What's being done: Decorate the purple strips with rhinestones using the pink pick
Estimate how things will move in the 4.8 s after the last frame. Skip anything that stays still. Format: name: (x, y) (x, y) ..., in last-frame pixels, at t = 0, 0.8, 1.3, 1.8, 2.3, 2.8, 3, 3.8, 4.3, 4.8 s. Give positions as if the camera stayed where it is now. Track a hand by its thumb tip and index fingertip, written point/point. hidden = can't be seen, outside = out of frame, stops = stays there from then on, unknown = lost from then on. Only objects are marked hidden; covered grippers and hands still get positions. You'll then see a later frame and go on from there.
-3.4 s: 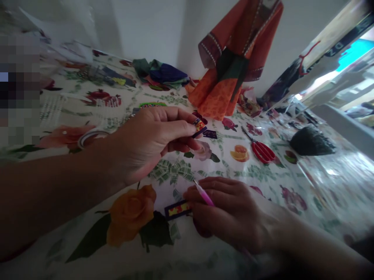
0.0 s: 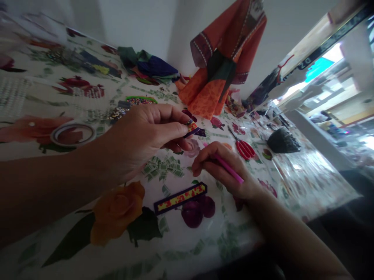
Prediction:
pink rhinestone pick: (228, 167) (235, 159) (211, 179) (197, 167) (200, 149) (212, 133) (204, 127) (200, 134) (198, 137) (209, 127)
purple strip with yellow floral center: (190, 129) (190, 126) (190, 124) (189, 118) (188, 119) (197, 161) (201, 175) (202, 186) (202, 186) (202, 182)
right hand: (203, 165)/(198, 166) (211, 155)/(207, 154) (200, 178)/(189, 177) (191, 169)/(180, 166) (186, 144)/(178, 135) (189, 127)/(182, 125) (186, 128)/(180, 134) (182, 138)/(182, 146) (181, 139)/(180, 145) (191, 128)/(189, 137)

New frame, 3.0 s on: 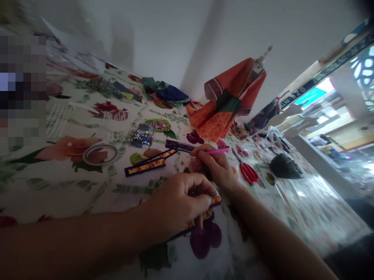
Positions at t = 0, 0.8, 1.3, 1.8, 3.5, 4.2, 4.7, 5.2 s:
pink rhinestone pick: (214, 152) (210, 159) (208, 161) (219, 154) (266, 213) (264, 215) (273, 218) (262, 172)
purple strip with yellow floral center: (212, 201) (212, 212) (212, 212) (212, 207) hidden (209, 198) (210, 198) (206, 195)
left hand: (214, 202)/(215, 199) (217, 214)/(216, 215) (218, 214)/(216, 215) (217, 208)/(215, 209) unknown
right hand: (197, 152)/(191, 156) (193, 161)/(193, 168) (193, 162)/(191, 168) (202, 153)/(200, 161) (232, 202)/(226, 200) (230, 202)/(224, 200) (236, 202)/(231, 199) (247, 167)/(238, 174)

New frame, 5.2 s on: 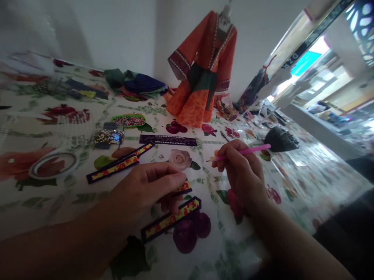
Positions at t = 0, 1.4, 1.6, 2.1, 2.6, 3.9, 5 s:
pink rhinestone pick: (243, 152) (219, 172) (220, 173) (219, 173) (222, 167) (228, 181) (216, 188)
purple strip with yellow floral center: (180, 189) (180, 187) (180, 188) (182, 189) (179, 180) (185, 180) (182, 178)
left hand: (190, 174)/(182, 189) (188, 173)/(183, 191) (189, 174)/(180, 192) (190, 180)/(182, 190) (184, 176)/(183, 178) (183, 222)/(185, 189) (191, 209)/(182, 190)
right hand: (227, 149)/(219, 158) (197, 188)/(194, 170) (197, 187)/(195, 170) (195, 189)/(194, 171) (197, 177)/(197, 162) (214, 173)/(205, 172) (201, 179)/(192, 178)

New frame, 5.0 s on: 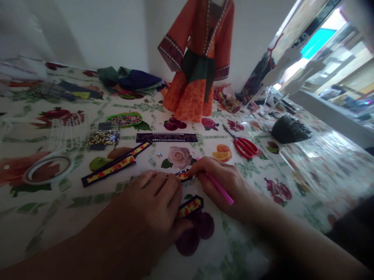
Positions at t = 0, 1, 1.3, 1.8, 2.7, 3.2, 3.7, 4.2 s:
pink rhinestone pick: (217, 186) (228, 157) (205, 144) (184, 140) (177, 144) (179, 140) (189, 131) (209, 162)
purple strip with yellow floral center: (181, 177) (158, 184) stops
left hand: (191, 209)/(182, 189) (201, 223)/(188, 195) (200, 223)/(186, 197) (197, 212)/(186, 195) (194, 208)/(187, 197) (195, 209)/(187, 198) (201, 217)/(187, 200) (201, 216)/(189, 195)
right hand: (201, 177)/(191, 177) (214, 153)/(195, 151) (178, 152)/(169, 151) (165, 147)/(163, 149) (161, 153)/(160, 156) (161, 149)/(161, 154) (167, 144)/(169, 151) (190, 168)/(186, 169)

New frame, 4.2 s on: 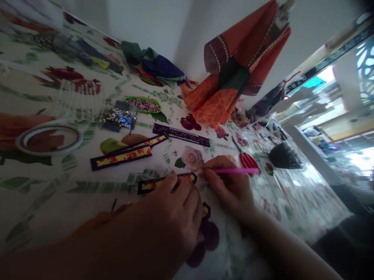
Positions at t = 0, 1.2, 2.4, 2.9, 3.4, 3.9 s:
pink rhinestone pick: (228, 171) (223, 174) (261, 212) (226, 196) (217, 194) (242, 200)
left hand: (207, 224)/(196, 200) (198, 215)/(199, 194) unknown
right hand: (206, 172)/(203, 172) (202, 175)/(199, 173) (216, 197)/(212, 197) (212, 188)/(201, 178) (206, 188)/(194, 182) (224, 192)/(215, 190)

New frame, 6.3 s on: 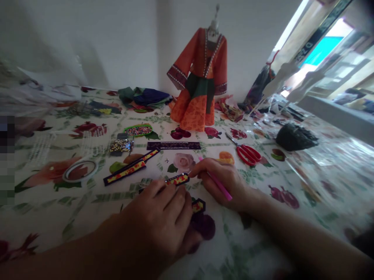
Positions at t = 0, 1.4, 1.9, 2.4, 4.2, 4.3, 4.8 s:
pink rhinestone pick: (217, 183) (210, 186) (210, 185) (213, 182) (205, 186) stops
purple strip with yellow floral center: (171, 182) (171, 184) (176, 182) (180, 181) stops
left hand: (203, 230)/(193, 205) (132, 188)/(148, 190) (153, 208)/(167, 206) (158, 212)/(167, 200) unknown
right hand: (205, 176)/(193, 176) (201, 182)/(185, 176) (200, 179)/(185, 173) (203, 177)/(188, 173) (197, 184)/(181, 181) (198, 184)/(181, 182) (199, 187)/(185, 186)

